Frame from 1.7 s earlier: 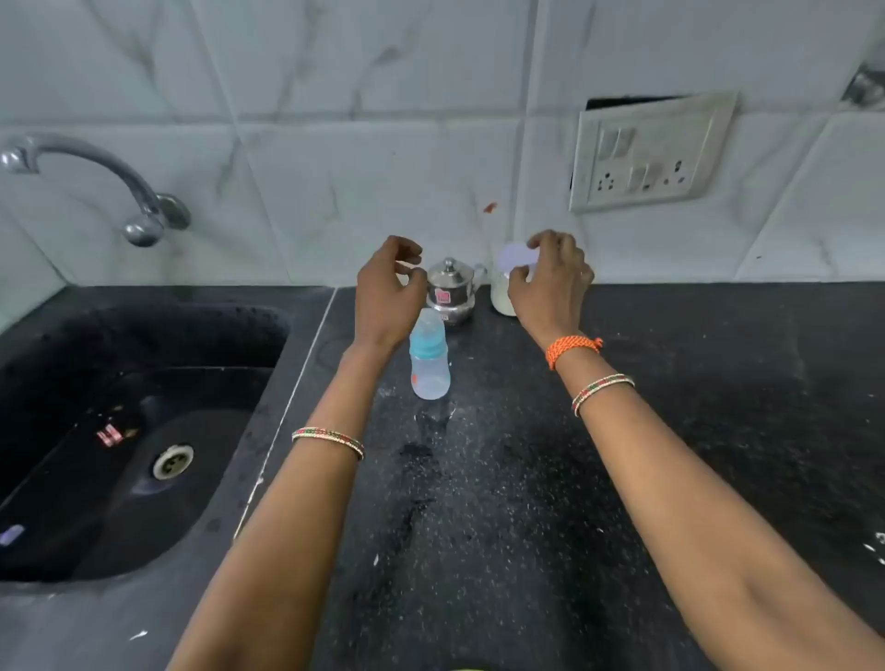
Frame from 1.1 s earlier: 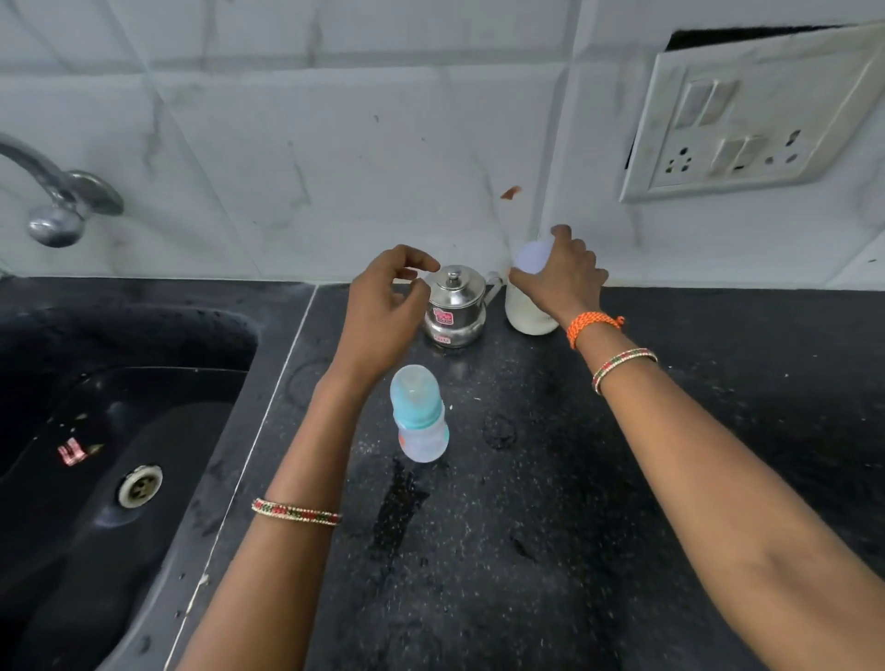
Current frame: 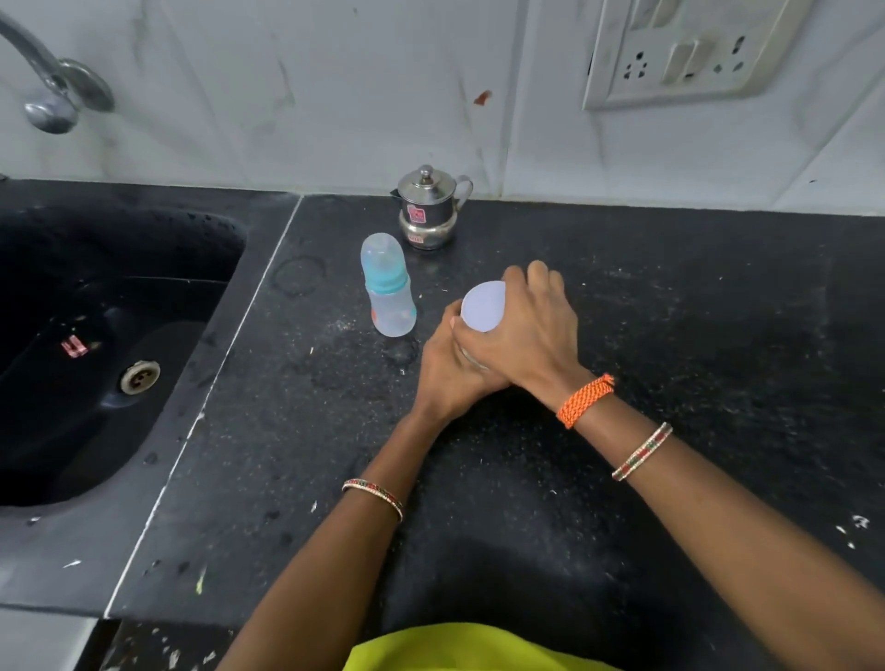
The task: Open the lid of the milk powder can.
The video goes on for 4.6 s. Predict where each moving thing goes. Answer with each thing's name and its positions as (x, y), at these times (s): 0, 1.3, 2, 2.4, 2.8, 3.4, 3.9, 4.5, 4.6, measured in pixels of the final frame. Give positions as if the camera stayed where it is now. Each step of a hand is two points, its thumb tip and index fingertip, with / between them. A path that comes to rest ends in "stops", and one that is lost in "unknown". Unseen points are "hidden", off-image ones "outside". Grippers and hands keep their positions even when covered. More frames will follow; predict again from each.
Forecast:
clear milk powder jar: (484, 353) (489, 363) (490, 360) (488, 362) (461, 327) (457, 387) (438, 347) (466, 354) (472, 348)
lavender jar lid: (489, 306) (481, 305) (480, 308) (480, 310) (510, 278) (504, 347) (468, 302) (500, 327) (498, 312)
left hand: (519, 369)/(477, 305) (521, 346)/(475, 297) (515, 359)/(484, 302) (512, 363)/(472, 303) (451, 307)/(449, 296) (432, 323)/(490, 357) (403, 310)/(468, 328) (434, 313)/(496, 335) (438, 311)/(503, 338)
right hand: (454, 318)/(506, 287) (449, 310)/(478, 282) (452, 330)/(481, 298) (452, 328)/(475, 284) (478, 257)/(505, 279) (458, 356)/(485, 300) (456, 324)/(465, 270) (516, 371)/(434, 274) (474, 362)/(457, 254)

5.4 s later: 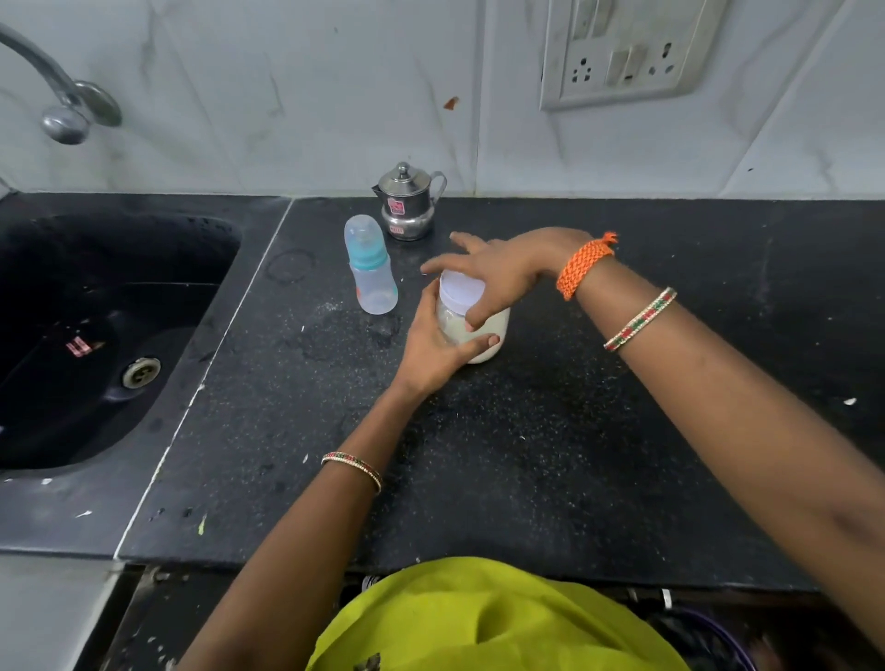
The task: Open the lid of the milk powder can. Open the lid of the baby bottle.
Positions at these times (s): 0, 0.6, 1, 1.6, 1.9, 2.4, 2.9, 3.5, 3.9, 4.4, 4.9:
clear milk powder jar: (473, 327) (471, 301) (465, 275) (455, 286) stops
lavender jar lid: (465, 289) (482, 218) (506, 273) stops
translucent baby bottle: (373, 284) (373, 284) (373, 284) (373, 284) (370, 283) (340, 300) (318, 316) (299, 309) (357, 277) (365, 303) (354, 292)
clear bottle cap: (362, 232) (362, 232) (362, 232) (362, 232) (360, 232) (339, 215) (354, 222) hidden hidden hidden hidden
blue bottle ring with nipple: (368, 255) (368, 255) (368, 255) (368, 255) (363, 250) (338, 243) (312, 258) (307, 265) (373, 233) (377, 233) (365, 221)
light green measuring scoop: hidden (481, 293) (475, 269) (470, 273) (470, 273) (470, 273) (470, 273) (470, 273) (470, 273) (470, 273) hidden
left hand: (496, 339)/(451, 282) (486, 337)/(451, 274) (481, 316)/(444, 257) (418, 308)/(384, 278) (357, 299)/(333, 273) (353, 259)/(350, 264) (320, 271)/(334, 286) (331, 285)/(305, 270) (371, 273)/(321, 247) (393, 315)/(391, 297) (371, 283)/(410, 285)
right hand: (468, 322)/(430, 259) (480, 244)/(474, 187) (495, 292)/(499, 257) (463, 211)/(452, 198) (334, 241)/(356, 214) (304, 203)/(322, 219) (330, 200)/(341, 206) (310, 246)/(352, 233) (324, 227)/(333, 247) (344, 246)/(344, 245) (353, 228)/(339, 245)

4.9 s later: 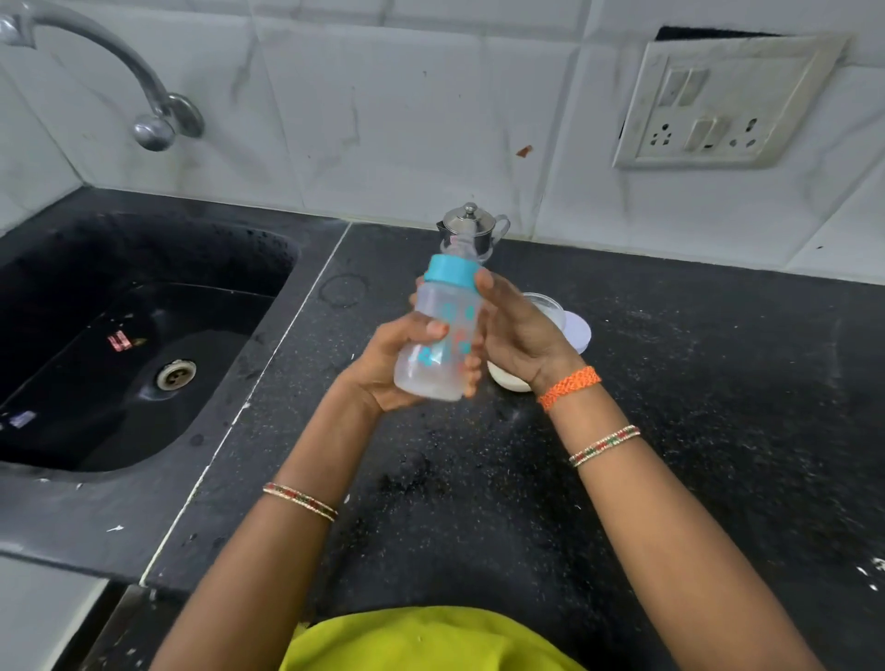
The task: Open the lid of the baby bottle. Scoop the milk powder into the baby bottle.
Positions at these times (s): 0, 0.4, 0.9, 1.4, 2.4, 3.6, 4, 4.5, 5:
translucent baby bottle: (438, 340) (454, 356) (442, 366) (417, 371) (397, 359) stops
blue bottle ring with nipple: (455, 267) (474, 284) (455, 295) (484, 305) (456, 400) stops
light green measuring scoop: hidden hidden hidden hidden hidden (529, 326) (529, 327) (528, 343) (527, 350)
left hand: (466, 337)/(497, 340) (495, 356)/(488, 350) (479, 370)/(483, 349) (438, 374)/(432, 354) (402, 360)/(368, 318) (497, 365)/(498, 280) (498, 361)/(488, 287) (504, 363)/(487, 293) (509, 358)/(489, 298)
right hand: (451, 277)/(419, 286) (430, 290)/(420, 258) (451, 289)/(432, 262) (451, 300)/(464, 267) (478, 317)/(474, 316) (527, 313)/(537, 304) (536, 309)/(543, 302) (538, 316)/(545, 312) (538, 317)/(542, 316)

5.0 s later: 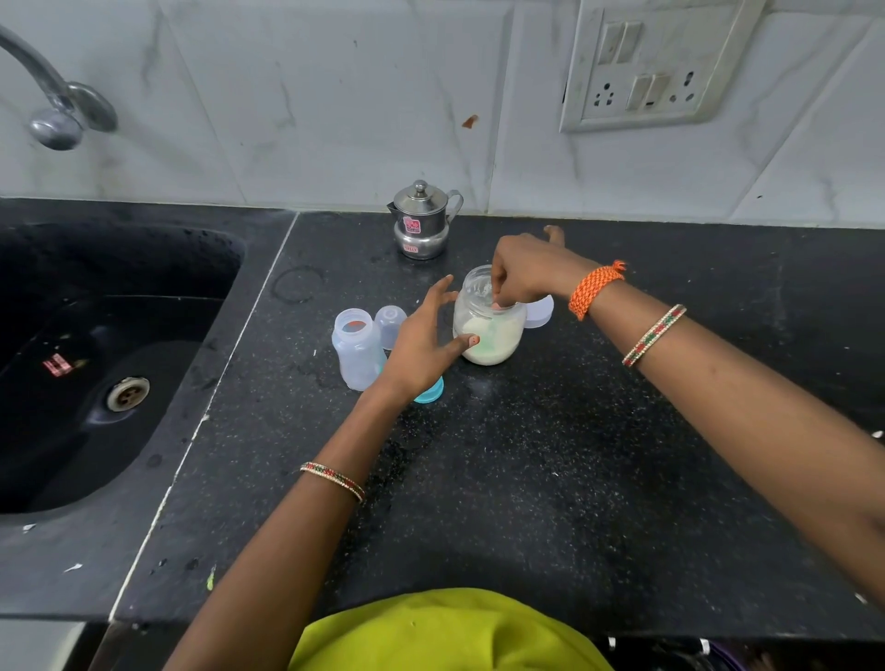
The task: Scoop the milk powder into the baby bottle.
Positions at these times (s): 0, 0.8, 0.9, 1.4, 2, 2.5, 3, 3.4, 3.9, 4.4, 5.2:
translucent baby bottle: (358, 349) (358, 349) (358, 349) (358, 349) (358, 349) (358, 349) (358, 349) (359, 354) (360, 337) (368, 335) (401, 317)
light green measuring scoop: (491, 327) (489, 314) (489, 314) (483, 317) (497, 312) (503, 258) (387, 280) (370, 297) (354, 294) (372, 292) (482, 324)
left hand: (475, 337)/(448, 278) (428, 342)/(442, 289) (426, 339)/(438, 287) (455, 338)/(450, 298) (447, 331)/(444, 289) (400, 285)/(407, 238) (358, 362)/(310, 305) (377, 358)/(353, 326) (380, 339)/(353, 312) (388, 338)/(363, 307) (416, 337)/(395, 297)
right hand: (499, 291)/(503, 291) (495, 281)/(508, 280) (499, 276)/(511, 275) (486, 296)/(497, 292) (506, 283)/(520, 284) (529, 232)/(542, 245) (413, 260)/(430, 258) (390, 256)/(401, 268) (390, 283)/(378, 284) (395, 271)/(396, 273) (482, 283)/(482, 284)

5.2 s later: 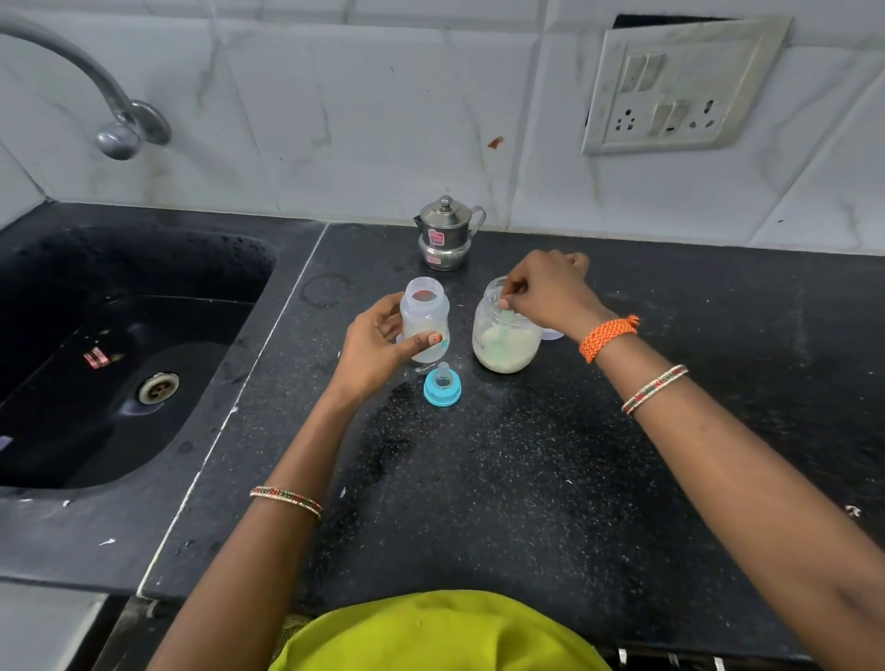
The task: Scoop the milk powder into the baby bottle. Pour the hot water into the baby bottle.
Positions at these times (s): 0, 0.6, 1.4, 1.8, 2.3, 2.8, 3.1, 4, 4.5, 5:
translucent baby bottle: (425, 321) (432, 325) (435, 324) (433, 323) (395, 354) stops
light green measuring scoop: (501, 332) (515, 311) (455, 270) (446, 282) (531, 280) (510, 328) (510, 333) (515, 316) stops
small lidded steel pot: (445, 234) (445, 234) (445, 234) (445, 234) (445, 234) (445, 234) (445, 234) (442, 235) (437, 184) (443, 280)
left hand: (437, 341)/(419, 302) (447, 339)/(429, 302) (452, 330)/(436, 298) (449, 329)/(428, 296) (409, 370)/(388, 335) (402, 367)/(371, 308) (386, 338)/(372, 281) (431, 247)/(427, 233) (422, 196)/(420, 171) (357, 330)/(349, 307)
right hand: (503, 293)/(502, 294) (524, 273)/(527, 277) (478, 239)/(469, 239) (480, 261)/(464, 259) (559, 250)/(552, 256) (523, 292)/(526, 287) (521, 293)/(522, 292) (455, 247)/(462, 238) (453, 175)/(488, 166) (467, 259)/(513, 262)

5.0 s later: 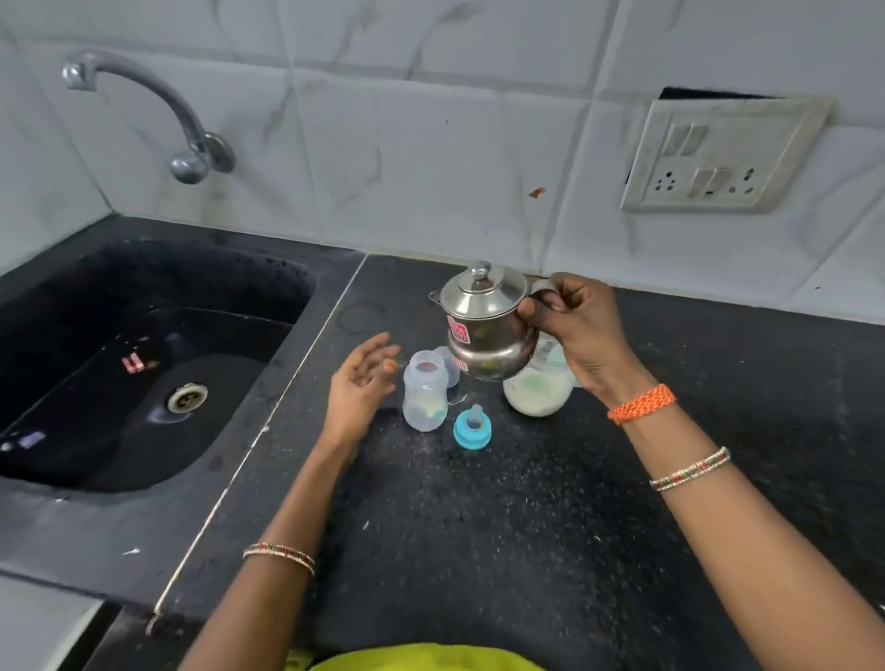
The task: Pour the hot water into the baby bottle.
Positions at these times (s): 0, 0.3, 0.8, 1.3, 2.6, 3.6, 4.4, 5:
small lidded steel pot: (488, 324) (492, 349) (491, 365) (493, 364) (497, 350) (501, 340) stops
left hand: (396, 363)/(388, 339) (437, 415)/(420, 376) (434, 416)/(418, 376) (434, 415)/(415, 375) (430, 418)/(415, 375) stops
right hand: (514, 306)/(560, 314) (502, 323)/(551, 327) (488, 332)/(528, 332) (487, 328)/(528, 328) (490, 312)/(543, 309) (496, 301)/(550, 298) (488, 302)/(538, 299) (490, 305)/(541, 300)

